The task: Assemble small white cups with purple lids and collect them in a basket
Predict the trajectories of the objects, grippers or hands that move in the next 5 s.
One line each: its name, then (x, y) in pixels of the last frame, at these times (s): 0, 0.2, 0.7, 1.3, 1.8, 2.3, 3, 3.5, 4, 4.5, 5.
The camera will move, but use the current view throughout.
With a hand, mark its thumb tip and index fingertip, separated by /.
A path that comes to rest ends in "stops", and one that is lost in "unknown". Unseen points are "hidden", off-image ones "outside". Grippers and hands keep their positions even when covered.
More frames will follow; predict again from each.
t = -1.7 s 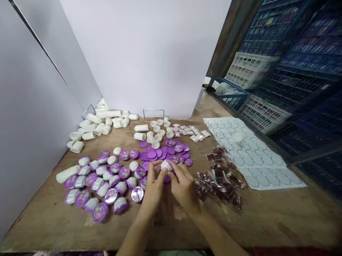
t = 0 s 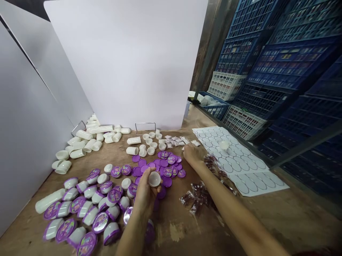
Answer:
small white cup: (154, 179) (161, 176) (157, 182) (154, 184) (154, 184) (156, 180) (157, 180) (130, 185) (107, 190) stops
small white cup: (162, 146) (162, 146) (162, 146) (162, 146) (162, 146) (162, 146) (162, 146) (162, 147) (148, 175) (162, 183) (170, 200)
purple lid: hidden hidden hidden (170, 170) (155, 180) (159, 179) (158, 176) hidden hidden hidden hidden
small white sachet: (184, 148) (162, 171) (158, 182) hidden hidden hidden hidden hidden hidden hidden hidden
small white sachet: hidden hidden hidden hidden hidden hidden hidden hidden (184, 143) (163, 181) hidden
left hand: (152, 166)/(155, 168) (160, 167)/(159, 169) (160, 175)/(157, 173) (155, 177)/(155, 172) (153, 178)/(154, 170) (157, 179)/(155, 168) (160, 181)/(157, 177) (109, 187)/(110, 177) (145, 165)/(149, 166) (166, 176)/(167, 175) (170, 185)/(174, 187)
right hand: (187, 150)/(184, 150) (168, 167)/(163, 169) (204, 165)/(200, 165) (167, 176)/(162, 171) (161, 183)/(151, 177) (163, 183)/(154, 172) (159, 183)/(154, 173) (165, 148)/(164, 147) (181, 147)/(179, 145) (170, 180)/(167, 186) (183, 186)/(183, 190)

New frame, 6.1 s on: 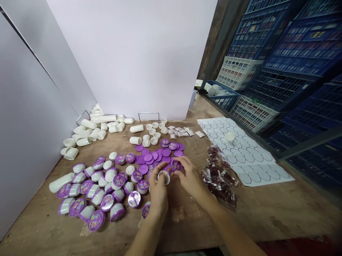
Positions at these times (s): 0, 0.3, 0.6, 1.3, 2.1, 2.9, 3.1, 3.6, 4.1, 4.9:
small white cup: (168, 180) (167, 179) (163, 175) (162, 172) (162, 167) (164, 166) (166, 168) (160, 167) (160, 166) (158, 161)
purple lid: (176, 166) (171, 170) (168, 175) (165, 172) (164, 166) (168, 165) (171, 164) (162, 168) (161, 165) (161, 162)
right hand: (178, 171)/(172, 159) (175, 177)/(169, 162) (174, 181)/(162, 166) (169, 175)/(161, 162) (169, 171)/(160, 159) (170, 169)/(167, 157) (172, 167)/(170, 157) (167, 171)/(157, 162) (165, 173)/(159, 158) (161, 167)/(158, 159)

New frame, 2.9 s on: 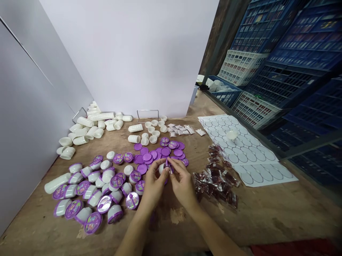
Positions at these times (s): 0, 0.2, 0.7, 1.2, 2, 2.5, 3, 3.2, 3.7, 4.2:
small white cup: (164, 169) (165, 170) (159, 170) (159, 168) (157, 164) hidden hidden hidden hidden hidden
small white cup: (153, 139) (153, 139) (153, 139) (153, 139) (153, 139) (153, 139) (146, 159) (151, 164) (146, 165) (162, 171)
purple lid: (168, 166) (171, 164) (161, 169) (160, 167) (160, 163) hidden hidden hidden hidden hidden
small white sachet: hidden hidden hidden hidden hidden hidden hidden (181, 130) (147, 165) (163, 171)
left hand: (169, 167)/(167, 161) (167, 167)/(166, 163) (163, 166)/(157, 162) (161, 168)/(160, 159) (160, 162)/(157, 157) (119, 170)/(121, 167) (145, 153)/(146, 151) (150, 158)/(153, 156) (148, 158)/(147, 158) (162, 163)/(165, 163)
right hand: (170, 169)/(167, 157) (172, 168)/(170, 157) (166, 172)/(156, 163) (164, 174)/(158, 159) (161, 168)/(157, 159) (156, 142)/(153, 142) (177, 132)/(175, 130) (184, 131)/(181, 131) (179, 145)/(175, 144) (179, 153)/(176, 155)

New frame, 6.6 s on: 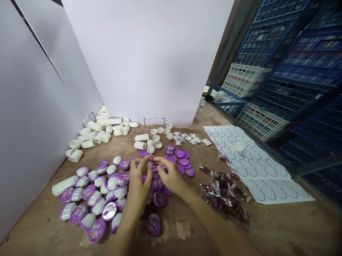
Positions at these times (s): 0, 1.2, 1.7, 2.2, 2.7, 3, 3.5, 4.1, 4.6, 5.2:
small white cup: (170, 136) (158, 167) (163, 170) (166, 172) (146, 176) (148, 174) (158, 174) (162, 171) (162, 169) (162, 173)
purple lid: (170, 149) (170, 149) (170, 149) (170, 149) (172, 147) (174, 146) (158, 170) (164, 168) (167, 166) (164, 169)
small white sachet: hidden (182, 137) (163, 170) hidden hidden hidden hidden hidden hidden hidden
dark red candy packet: hidden hidden hidden (168, 171) (146, 175) (149, 173) hidden hidden (164, 168) hidden
left hand: (149, 165)/(150, 156) (156, 158)/(157, 157) (165, 160)/(166, 164) (163, 166)/(171, 170) (151, 166)/(150, 167) (152, 165)/(150, 166) (161, 177)/(158, 162) (163, 169)/(161, 165) (164, 172)/(158, 164) (164, 173)/(161, 167)
right hand: (158, 164)/(150, 156) (181, 140)/(178, 140) (198, 163)/(198, 162) (170, 175)/(169, 179) (166, 149)/(163, 145) (172, 147)/(168, 146) (163, 185)/(155, 166) (169, 170)/(159, 162) (170, 169)/(166, 156) (168, 173)/(159, 161)

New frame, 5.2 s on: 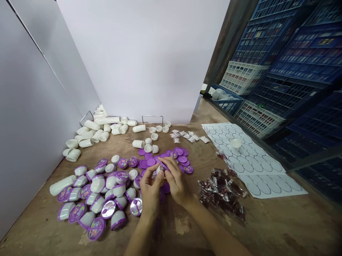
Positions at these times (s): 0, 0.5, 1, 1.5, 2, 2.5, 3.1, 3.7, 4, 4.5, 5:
small white cup: (161, 170) (159, 171) (161, 170) (158, 171) (159, 173) (161, 175) (161, 181) (162, 182) (166, 184) (166, 181) (158, 174)
purple lid: (163, 166) (161, 169) (163, 167) (160, 168) (161, 170) (163, 173) (163, 179) (164, 180) (168, 182) (168, 178) (159, 171)
left hand: (163, 170)/(160, 165) (160, 170)/(159, 162) (162, 170)/(159, 167) (161, 168)/(157, 169) (160, 170)/(157, 172) (162, 173)/(158, 171) (161, 179)/(157, 178) (164, 181)/(158, 179) (166, 181)/(162, 181) (166, 179)/(162, 175) (154, 169)/(153, 169)
right hand: (167, 170)/(157, 158) (162, 177)/(157, 160) (162, 173)/(158, 157) (158, 173)/(154, 157) (157, 176)/(155, 158) (159, 178)/(156, 161) (158, 184)/(157, 167) (158, 184)/(155, 169) (161, 185)/(159, 169) (163, 182)/(159, 166) (157, 177)/(155, 168)

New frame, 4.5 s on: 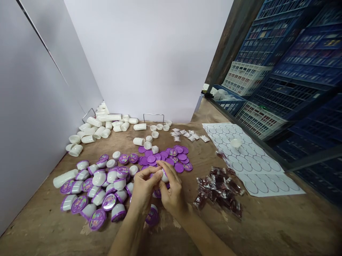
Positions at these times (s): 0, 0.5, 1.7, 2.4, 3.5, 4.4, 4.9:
small white cup: (165, 176) (157, 169) hidden hidden hidden hidden hidden
small white cup: (155, 149) (155, 149) (155, 148) (155, 159) (159, 174) (152, 171) (153, 171)
purple lid: (167, 173) (159, 166) hidden hidden hidden hidden hidden
purple lid: hidden hidden hidden hidden hidden (169, 162) (155, 168)
small white sachet: hidden (176, 139) (176, 139) (175, 137) (161, 173) hidden hidden
dark red candy packet: hidden hidden hidden hidden (211, 170) (153, 171) hidden
left hand: (165, 173)/(161, 170) (154, 164)/(152, 165) (105, 168)/(97, 165) (160, 162)/(155, 153) (162, 171)/(162, 168) (156, 164)/(156, 161) (158, 168)/(153, 158)
right hand: (162, 177)/(158, 161) (157, 172)/(155, 163) (154, 147)/(155, 144) (176, 139)/(176, 137) (217, 166)/(217, 169) (170, 163)/(169, 160) (163, 173)/(150, 164)

